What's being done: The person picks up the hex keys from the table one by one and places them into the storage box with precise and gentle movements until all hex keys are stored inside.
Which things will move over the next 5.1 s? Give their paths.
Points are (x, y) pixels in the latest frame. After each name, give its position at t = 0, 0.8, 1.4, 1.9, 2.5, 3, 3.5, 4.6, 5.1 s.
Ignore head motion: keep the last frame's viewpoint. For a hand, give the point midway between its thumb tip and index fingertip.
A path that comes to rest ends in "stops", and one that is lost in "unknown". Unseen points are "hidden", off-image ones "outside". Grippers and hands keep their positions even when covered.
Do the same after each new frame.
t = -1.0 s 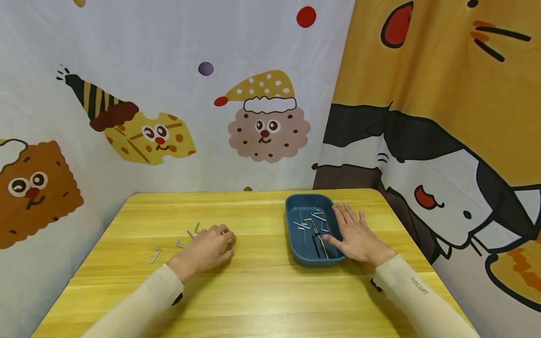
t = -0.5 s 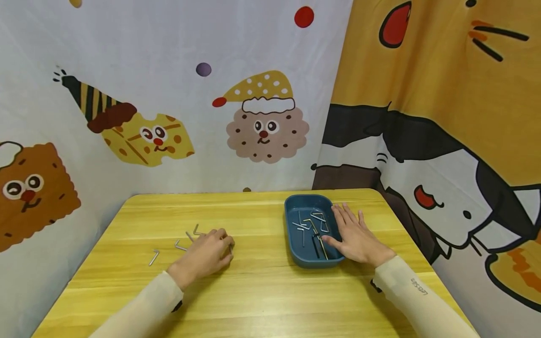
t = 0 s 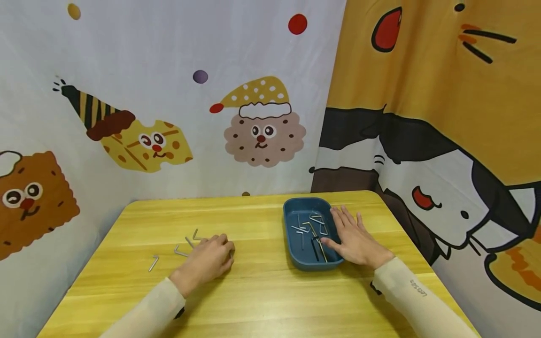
short silver hex key: hidden hidden hidden hidden (255, 246) (261, 246) (269, 242) (286, 237) hidden
left hand: (232, 258) (235, 259) (240, 255) (248, 253) (257, 251) (263, 249) (272, 245) (290, 237) (300, 240)

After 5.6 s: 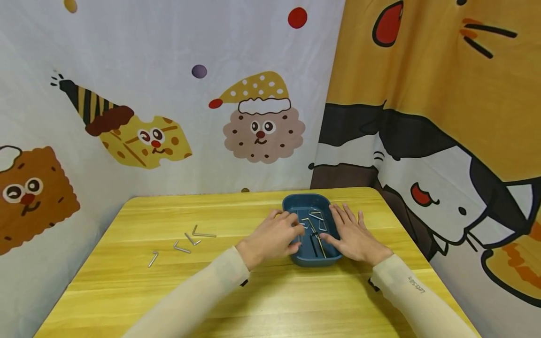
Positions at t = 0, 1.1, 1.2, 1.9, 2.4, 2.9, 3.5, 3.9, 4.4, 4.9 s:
left hand: (304, 241) (285, 230) (278, 228) (231, 229) (211, 233) (210, 236) (218, 237) stops

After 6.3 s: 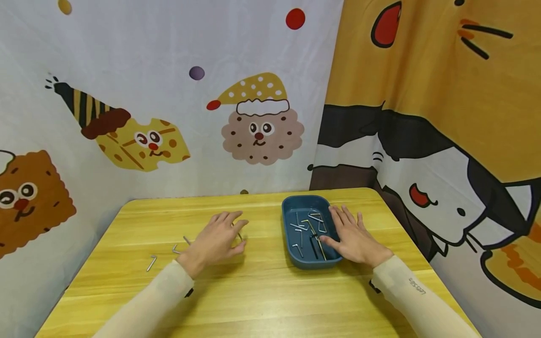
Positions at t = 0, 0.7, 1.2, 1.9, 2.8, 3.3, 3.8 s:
long metal hex key: (240, 237) (255, 238) (265, 238) (280, 235) hidden hidden hidden
left hand: (248, 233) (263, 234) (273, 234) (289, 233) (308, 234) (315, 241) (318, 243)

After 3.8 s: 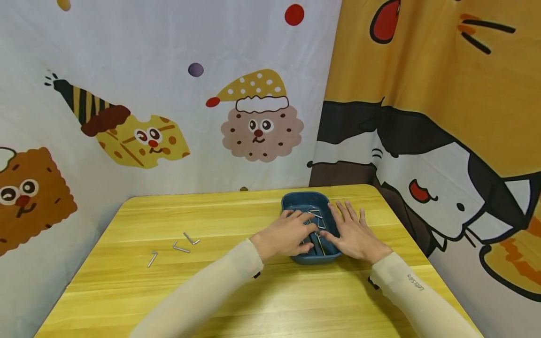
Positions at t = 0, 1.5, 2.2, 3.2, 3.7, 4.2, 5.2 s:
silver hex key: (189, 238) (189, 238) (189, 238) (193, 243) (195, 243) (195, 243) (207, 240)
left hand: (317, 240) (233, 235) (195, 239) (196, 242) (197, 242) (197, 242) (209, 237)

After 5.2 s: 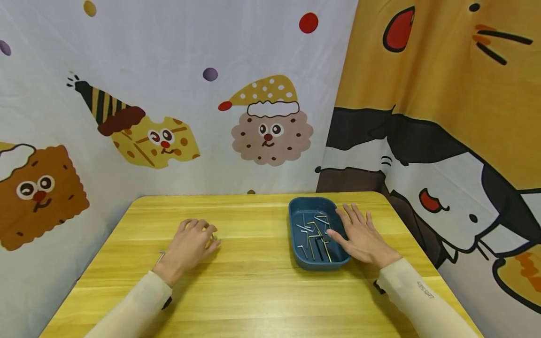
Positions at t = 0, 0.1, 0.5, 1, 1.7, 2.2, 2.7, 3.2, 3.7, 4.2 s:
silver hex key: (216, 240) (218, 241) (228, 240) (245, 239) (266, 240) (277, 238) (291, 237) (304, 236) (304, 238) (305, 240)
left hand: (217, 238) (219, 238) (229, 238) (246, 237) (267, 237) (278, 237) (293, 235) (308, 234) (310, 234) (297, 232)

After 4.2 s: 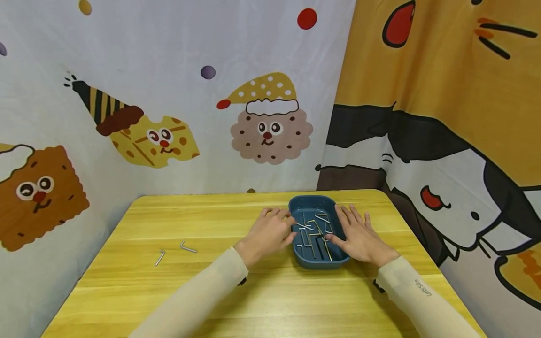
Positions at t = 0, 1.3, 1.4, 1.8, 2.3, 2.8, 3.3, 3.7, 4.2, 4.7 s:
silver hex key: (188, 249) hidden hidden hidden hidden (189, 250) (189, 250) (195, 246) (202, 242) (214, 240)
left hand: (297, 230) (221, 241) (216, 243) (199, 248) (195, 250) (195, 252) (195, 251) (201, 247) (206, 243) (218, 240)

